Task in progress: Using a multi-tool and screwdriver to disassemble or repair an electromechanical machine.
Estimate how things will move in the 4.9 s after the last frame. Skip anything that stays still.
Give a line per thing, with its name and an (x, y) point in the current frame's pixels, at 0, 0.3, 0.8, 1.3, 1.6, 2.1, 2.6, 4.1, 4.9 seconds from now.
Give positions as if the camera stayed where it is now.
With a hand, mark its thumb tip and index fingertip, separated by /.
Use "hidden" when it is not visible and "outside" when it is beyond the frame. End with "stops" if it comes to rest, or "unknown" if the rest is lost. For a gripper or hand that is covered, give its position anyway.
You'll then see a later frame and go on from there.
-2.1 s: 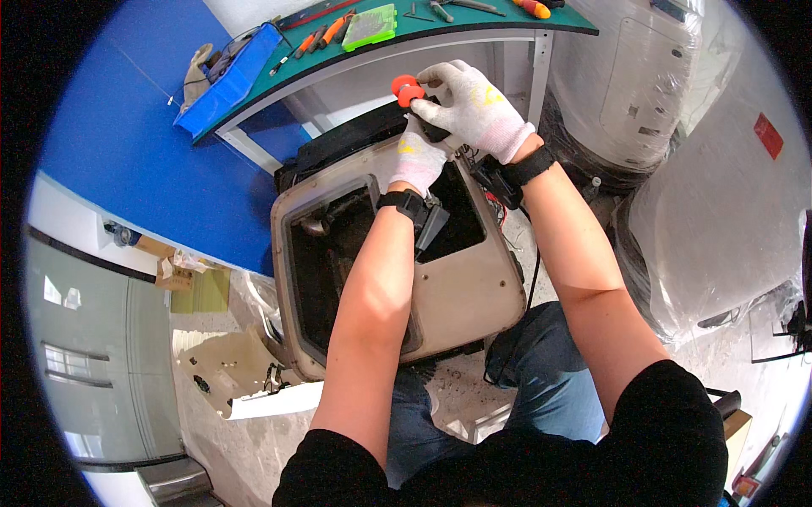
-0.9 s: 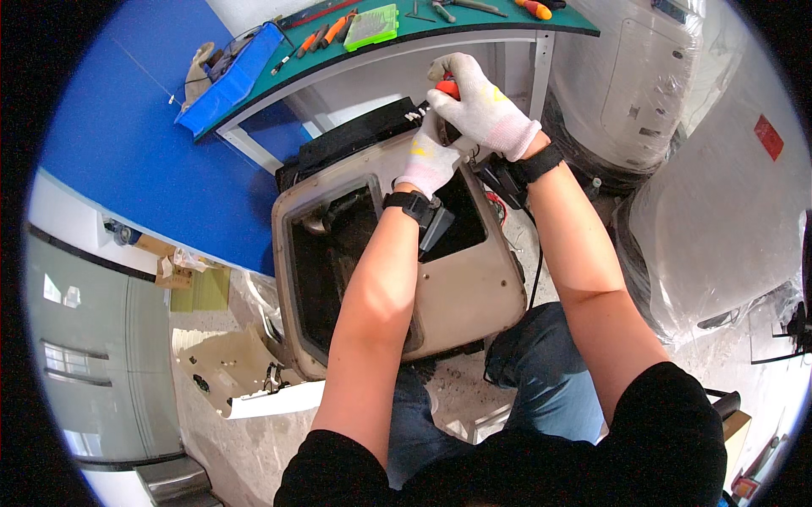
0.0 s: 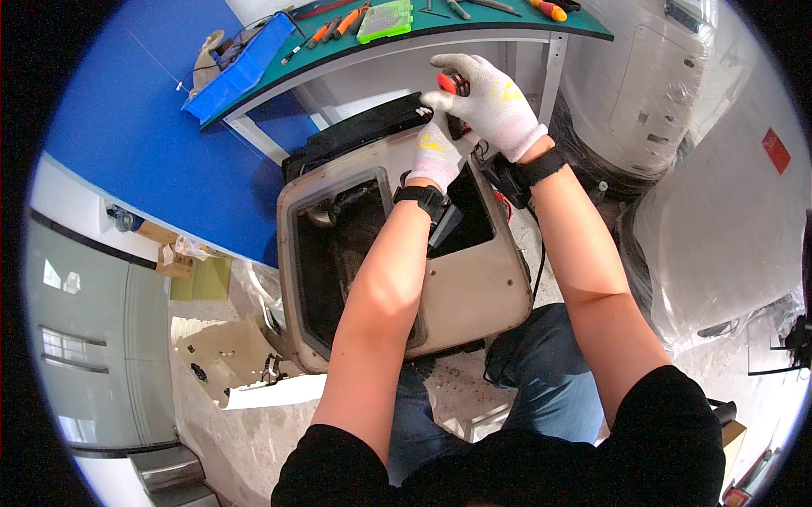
red and black folding hex key set: (454, 98) (460, 94) (452, 92) (447, 94) (465, 89) (471, 91) (489, 57) (551, 192) (565, 191)
left hand: (481, 131)/(456, 103) (480, 134)/(464, 108) (480, 137)/(461, 112) (480, 133)/(455, 93) (478, 149)/(453, 125) (466, 156)/(457, 150) (461, 147)/(453, 140) (371, 155)/(362, 152) (372, 149)/(364, 156)
right hand: (437, 92)/(436, 59) (445, 88)/(450, 53) (446, 85)/(456, 57) (424, 100)/(445, 68) (448, 81)/(469, 63) (458, 76)/(479, 64) (518, 12)/(517, 11) (591, 154)/(547, 155) (606, 153)/(560, 151)

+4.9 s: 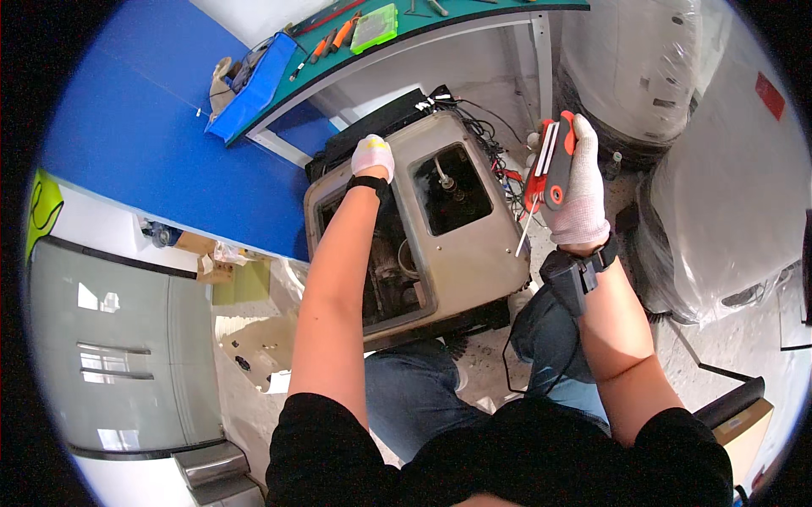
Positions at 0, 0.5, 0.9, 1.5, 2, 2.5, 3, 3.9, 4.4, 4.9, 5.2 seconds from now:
left hand: (386, 145)/(380, 152) (384, 145)/(375, 148) (386, 145)/(376, 151) (385, 145)/(373, 150) (326, 146)/(331, 150) (329, 163)/(332, 167) (344, 170)/(338, 170) stops

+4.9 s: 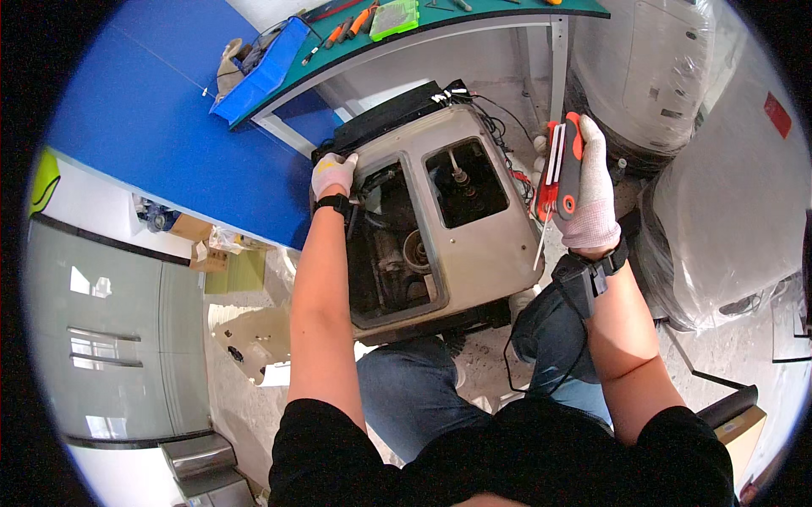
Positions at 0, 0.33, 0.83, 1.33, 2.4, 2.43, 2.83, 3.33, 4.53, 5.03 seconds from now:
red and black folding hex key set: (560, 167) (559, 168) (557, 168) (551, 170) (553, 167) (554, 167) (550, 169) (551, 169) (546, 170) (552, 183)
small dark screws: hidden hidden (308, 177) hidden hidden hidden hidden hidden (308, 219) (277, 200)
left hand: (353, 155)/(339, 161) (349, 156)/(339, 160) (297, 161)/(302, 162) (305, 198)/(303, 196) (322, 217)/(315, 210) (322, 217)/(314, 211) (324, 217)/(315, 209) (322, 215)/(317, 208) (288, 208)/(309, 191) (274, 196)/(280, 183)
right hand: (593, 121)/(550, 129) (591, 121)/(551, 129) (591, 120)/(548, 126) (576, 120)/(536, 129) (580, 120)/(541, 126) (580, 120)/(542, 126) (576, 122)/(537, 130) (578, 119)/(535, 127) (568, 120)/(533, 131) (575, 132)/(545, 146)

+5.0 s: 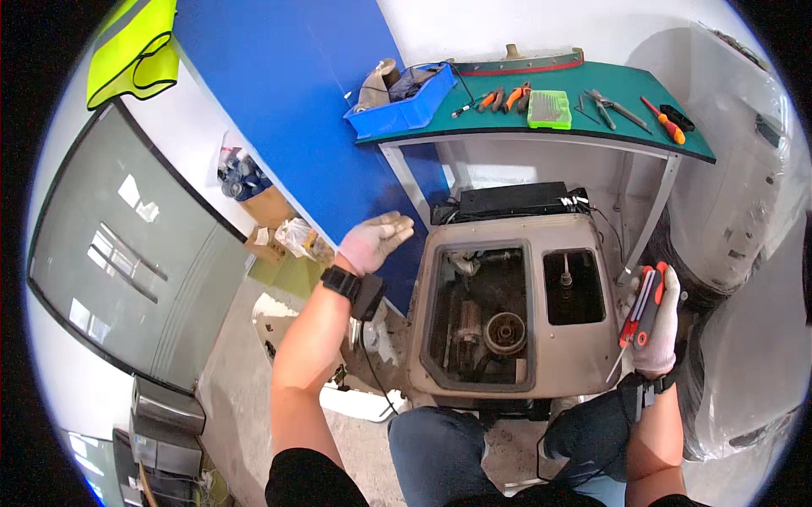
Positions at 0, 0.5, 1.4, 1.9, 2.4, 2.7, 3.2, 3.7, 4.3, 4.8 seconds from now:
red and black folding hex key set: (643, 305) (653, 311) (648, 322) (690, 291) (659, 306) (647, 312) (639, 329) (644, 327) (583, 363) (483, 458)
left hand: (392, 225)/(398, 215) (376, 97)/(370, 98) (365, 157)/(363, 128) (370, 407)/(379, 375) (424, 330)/(398, 303) (422, 320)/(409, 316) (420, 326)/(412, 326) (418, 339)/(411, 344) (417, 349)/(408, 356) (468, 417)/(460, 422)
right hand: (673, 267)/(648, 273) (680, 272)/(654, 271) (678, 281)/(651, 283) (726, 271)/(701, 266) (681, 261)/(667, 273) (640, 276)/(639, 288) (623, 306)/(626, 310) (637, 290)/(638, 294) (576, 336)/(575, 326) (472, 490)/(475, 490)

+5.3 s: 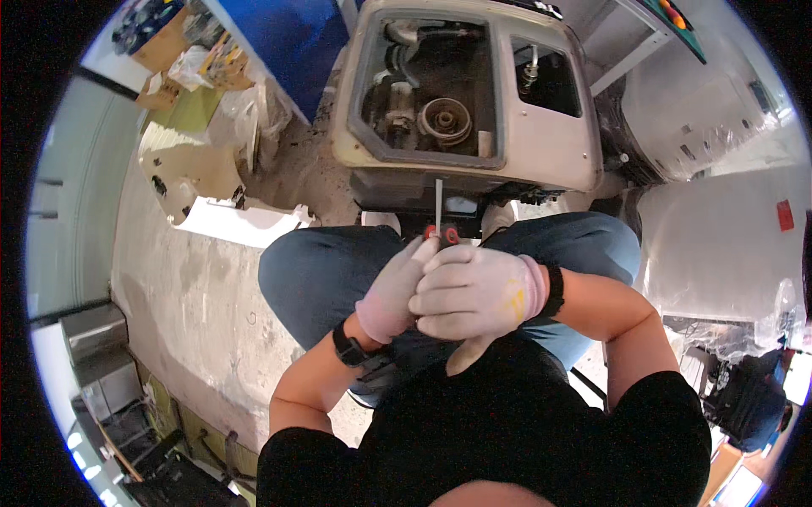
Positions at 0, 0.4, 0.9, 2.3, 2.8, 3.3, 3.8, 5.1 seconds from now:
red and black folding hex key set: (440, 260) (420, 290) (414, 273) (414, 265) (408, 262) (408, 260) (399, 259) (376, 262)
left hand: (436, 240)/(458, 251) (405, 249)/(430, 257) (391, 228)/(429, 249) (395, 208)/(417, 216) (397, 202)/(413, 200) (399, 199)/(414, 195) (397, 202)/(411, 203) (382, 203)/(394, 206)
right hand: (449, 354)/(427, 320) (453, 176)/(454, 136) (458, 174)/(465, 146) (454, 176)/(460, 141) (451, 178)/(456, 143) (451, 177)/(455, 147) (448, 178)/(454, 147) (451, 181)/(448, 145)

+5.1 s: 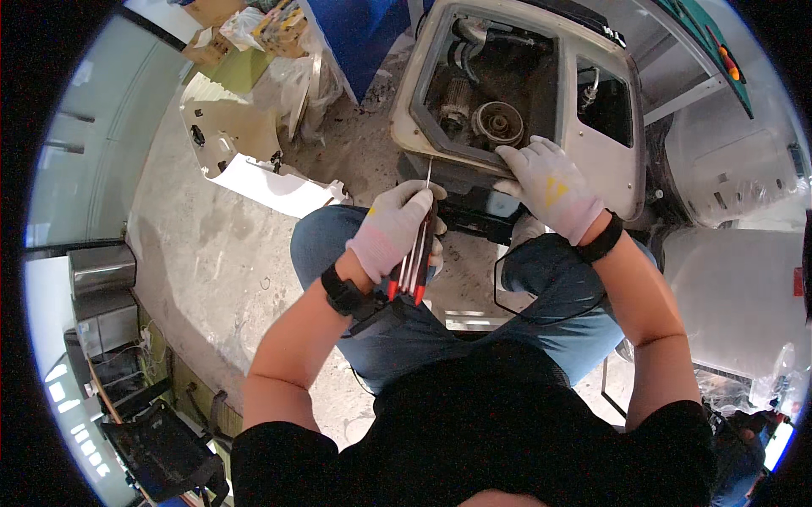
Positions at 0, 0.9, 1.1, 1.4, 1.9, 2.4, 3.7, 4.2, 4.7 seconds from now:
red and black folding hex key set: (415, 251) (407, 253) (402, 258) (381, 204) (395, 192) (397, 198) (403, 290) (408, 282) (400, 305)
left hand: (432, 193)/(442, 199) (430, 196)/(442, 206) (417, 197)/(429, 204) (389, 142)/(394, 164) (403, 140)/(403, 147) (402, 138)/(406, 148) (416, 218)/(429, 204) (430, 218)/(445, 204) (427, 242)/(440, 226)
right hand: (501, 185)/(504, 149) (502, 190)/(505, 156) (502, 189)/(506, 159) (488, 186)/(504, 162) (492, 192)/(493, 166) (505, 186)/(502, 158) unknown

